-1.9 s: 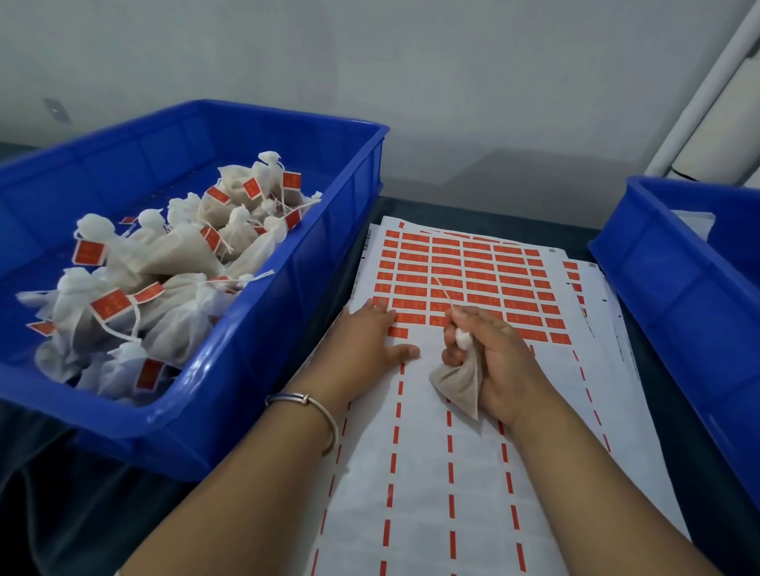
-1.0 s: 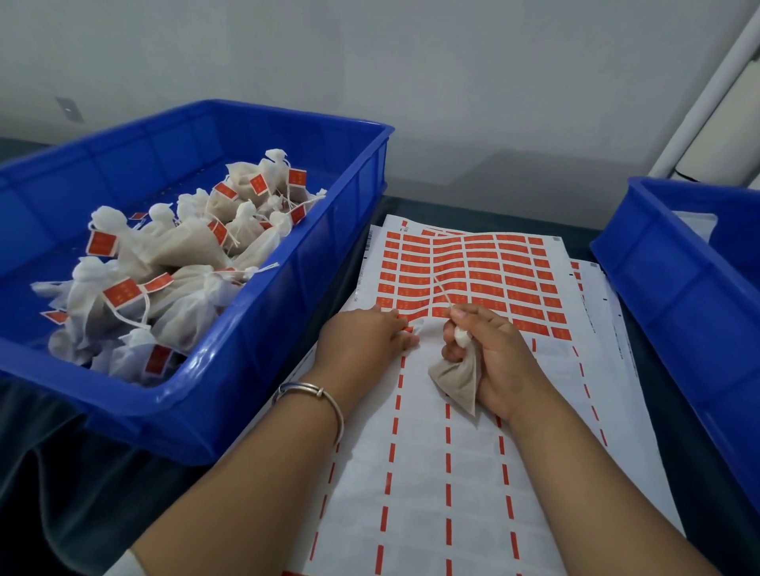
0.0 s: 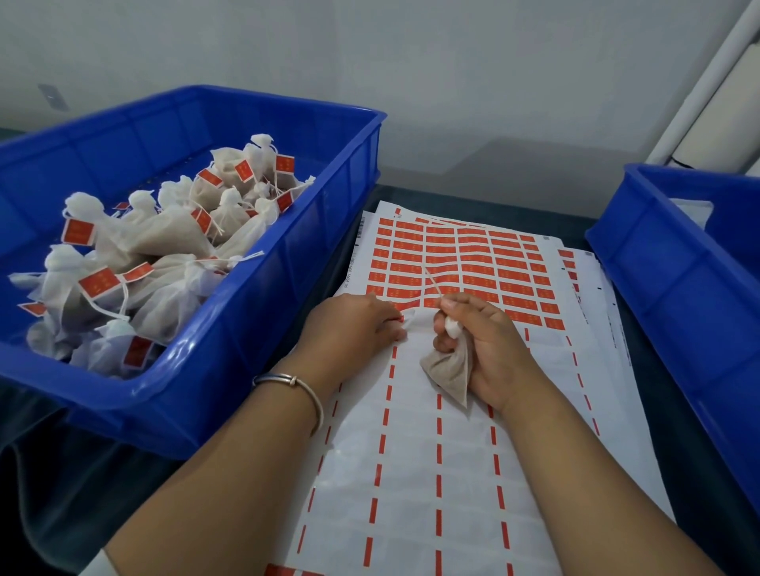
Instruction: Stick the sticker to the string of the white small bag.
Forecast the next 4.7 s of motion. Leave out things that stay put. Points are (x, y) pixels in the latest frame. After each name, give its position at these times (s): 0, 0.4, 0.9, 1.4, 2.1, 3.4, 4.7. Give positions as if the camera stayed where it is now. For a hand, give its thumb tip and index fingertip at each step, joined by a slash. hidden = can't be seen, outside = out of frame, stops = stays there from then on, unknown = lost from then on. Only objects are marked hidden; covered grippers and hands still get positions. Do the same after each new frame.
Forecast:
small white drawstring bag: (449, 367) (448, 368) (448, 368) (448, 368) (447, 365) (398, 368) (399, 363)
red sticker label: hidden hidden hidden (393, 318) (369, 290) (416, 289) (437, 303)
left hand: (406, 322)/(404, 311) (403, 321)/(405, 311) (404, 318)/(406, 310) (403, 317)/(399, 310) (366, 277)/(369, 282) (396, 282)/(416, 285) (436, 306)/(436, 302)
right hand: (437, 298)/(430, 298) (437, 299)/(429, 298) (436, 299)/(431, 299) (435, 297)/(429, 297) (442, 291)/(432, 290) (423, 280)/(428, 280) (439, 277)/(438, 278)

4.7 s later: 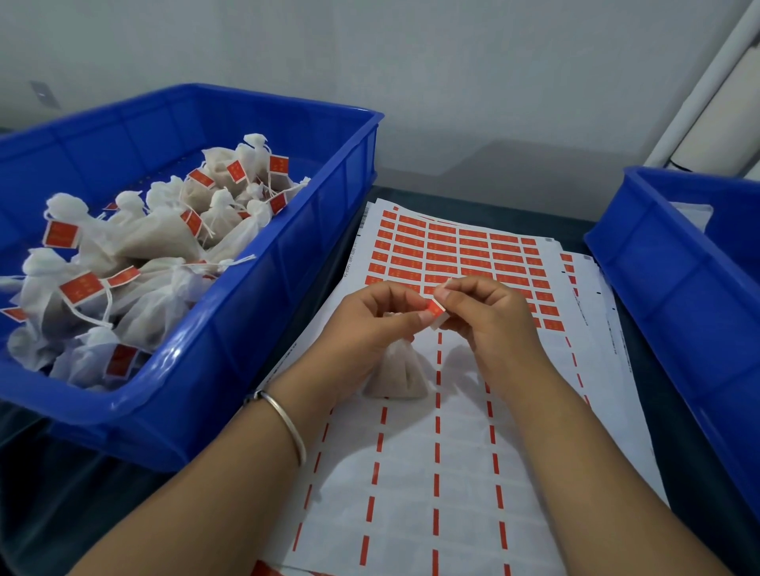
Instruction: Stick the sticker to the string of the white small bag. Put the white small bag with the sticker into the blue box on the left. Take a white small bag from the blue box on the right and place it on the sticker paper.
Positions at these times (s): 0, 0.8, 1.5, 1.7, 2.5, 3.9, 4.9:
small white drawstring bag: (395, 371) (397, 361) (403, 359) (401, 356) (327, 225) (200, 240) (200, 240)
red sticker label: (435, 309) (425, 300) (434, 303) (427, 309) (315, 116) (246, 234) (246, 234)
left hand: (434, 312)/(433, 308) (416, 291)/(416, 279) (424, 304)/(421, 304) (416, 299)/(419, 307) (306, 123)/(305, 130) (515, 354)/(498, 334) (514, 357)/(495, 325)
right hand: (436, 282)/(436, 284) (420, 299)/(432, 279) (434, 302)/(444, 289) (428, 308)/(436, 295) (437, 299)/(413, 309) (725, 153)/(709, 154) outside

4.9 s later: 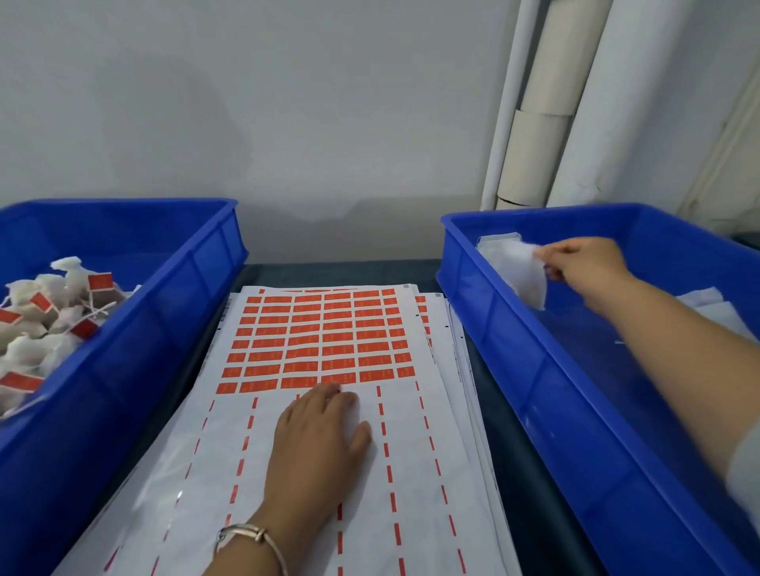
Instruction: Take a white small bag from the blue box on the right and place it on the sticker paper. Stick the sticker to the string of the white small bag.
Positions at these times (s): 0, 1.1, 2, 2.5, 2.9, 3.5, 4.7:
small white drawstring bag: (521, 272) (302, 422) (325, 451) (317, 452) (302, 477) (301, 489) (378, 418)
left hand: (370, 412)/(355, 383) (331, 396)/(323, 389) (334, 410)/(328, 414) (319, 406)/(326, 405) (334, 410)/(335, 428) (332, 421)/(336, 432) (287, 382)/(294, 390)
right hand: (536, 251)/(537, 256) (305, 390)/(298, 378) (357, 405)/(338, 429) (365, 397)/(349, 417) (356, 395)/(344, 401) (376, 364)/(354, 358) (350, 406)/(346, 371)

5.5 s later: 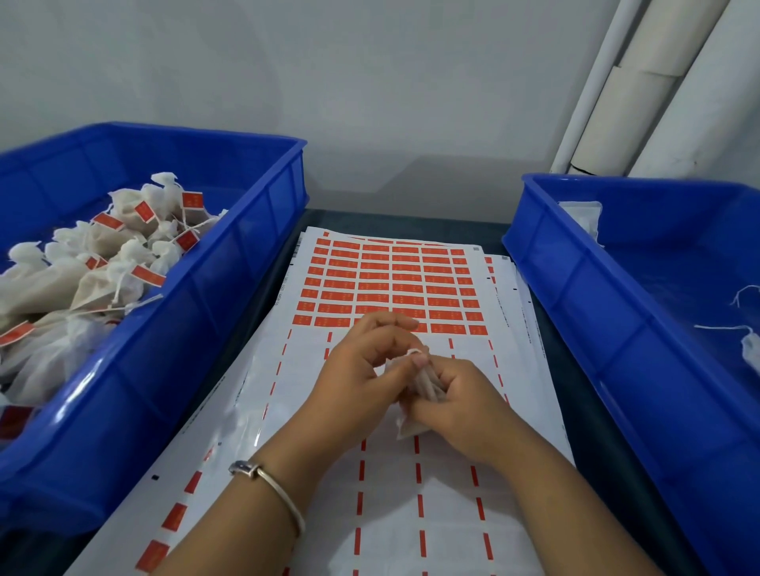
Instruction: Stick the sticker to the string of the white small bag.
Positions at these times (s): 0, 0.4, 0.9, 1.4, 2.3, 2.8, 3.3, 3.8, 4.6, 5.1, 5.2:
small white drawstring bag: (419, 392) (413, 392) (415, 374) (422, 370) (438, 359) (432, 370) (435, 376) (433, 376) (431, 390) (419, 404) (418, 400)
left hand: (423, 345)/(433, 351) (411, 340)/(417, 352) (399, 323)/(406, 337) (394, 326)/(404, 340) (429, 349)/(410, 312) (399, 330)/(392, 320) (434, 358)/(429, 343) (415, 343)/(408, 340) (377, 325)/(374, 323) (389, 321)/(386, 316) (402, 318)/(400, 313)
right hand: (388, 390)/(387, 388) (383, 394)/(385, 388) (385, 370)/(383, 376) (396, 366)/(407, 346) (422, 340)/(425, 340) (432, 333)/(416, 332) (429, 341)/(414, 340) (420, 341)/(413, 339) (404, 359)/(416, 330) (404, 366)/(391, 348) (419, 345)/(403, 338)

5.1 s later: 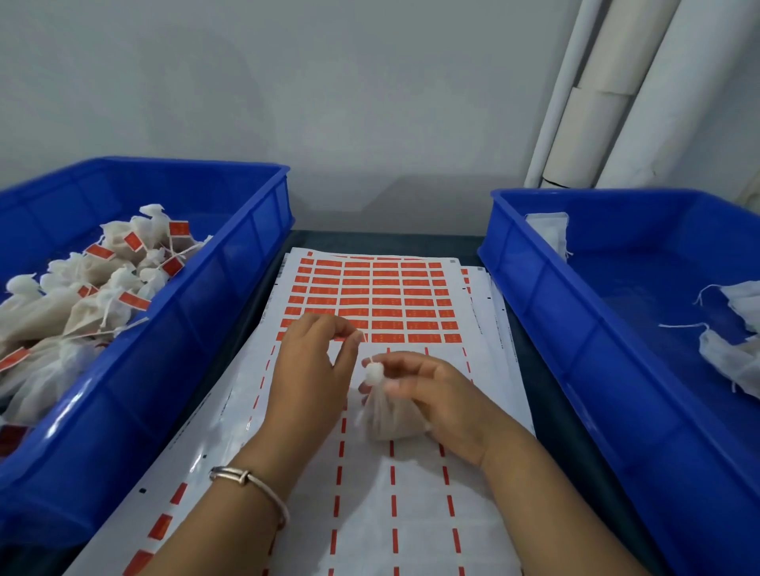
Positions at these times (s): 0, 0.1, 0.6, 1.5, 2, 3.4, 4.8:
small white drawstring bag: (389, 410) (388, 405) (494, 380) (491, 392) stops
red sticker label: (452, 337) (452, 337) (452, 337) (452, 337) (465, 361) hidden hidden
left hand: (363, 333)/(359, 328) (373, 330)/(370, 325) (441, 293)/(441, 287) (461, 367)/(450, 335) (457, 362)/(454, 342) (460, 370)/(458, 353) (461, 361)/(461, 354)
right hand: (375, 375)/(363, 358) (388, 354)/(372, 348) (481, 316)/(467, 319) (488, 331)/(476, 333) (483, 331)/(474, 337) (480, 332)/(472, 330) (478, 331)/(470, 330)

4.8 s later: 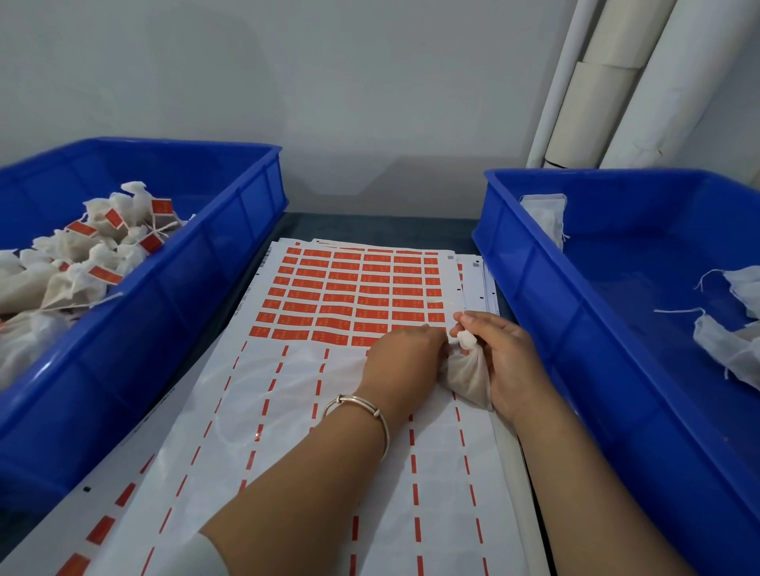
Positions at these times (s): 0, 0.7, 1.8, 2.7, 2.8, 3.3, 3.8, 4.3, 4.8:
small white drawstring bag: (468, 372) (467, 372) (430, 379) (392, 388) (391, 388) (392, 390) (396, 396) stops
red sticker label: hidden hidden (387, 306) (413, 335) (414, 336) (423, 342) (420, 343) (417, 347) (408, 349)
left hand: (445, 343)/(446, 336) (445, 335)/(442, 333) (371, 302)/(378, 302) (391, 317)/(401, 327) (394, 318)/(401, 327) (408, 337)/(414, 342) (426, 348)/(417, 345) (427, 351)/(413, 346) (423, 348)/(412, 354)
right hand: (461, 312)/(453, 311) (460, 313)/(453, 312) (429, 318)/(419, 317) (422, 317)/(424, 318) (424, 316)/(424, 316) (428, 312)/(426, 312) (424, 313)/(422, 315) (419, 319)/(417, 321) (404, 343)/(410, 311)

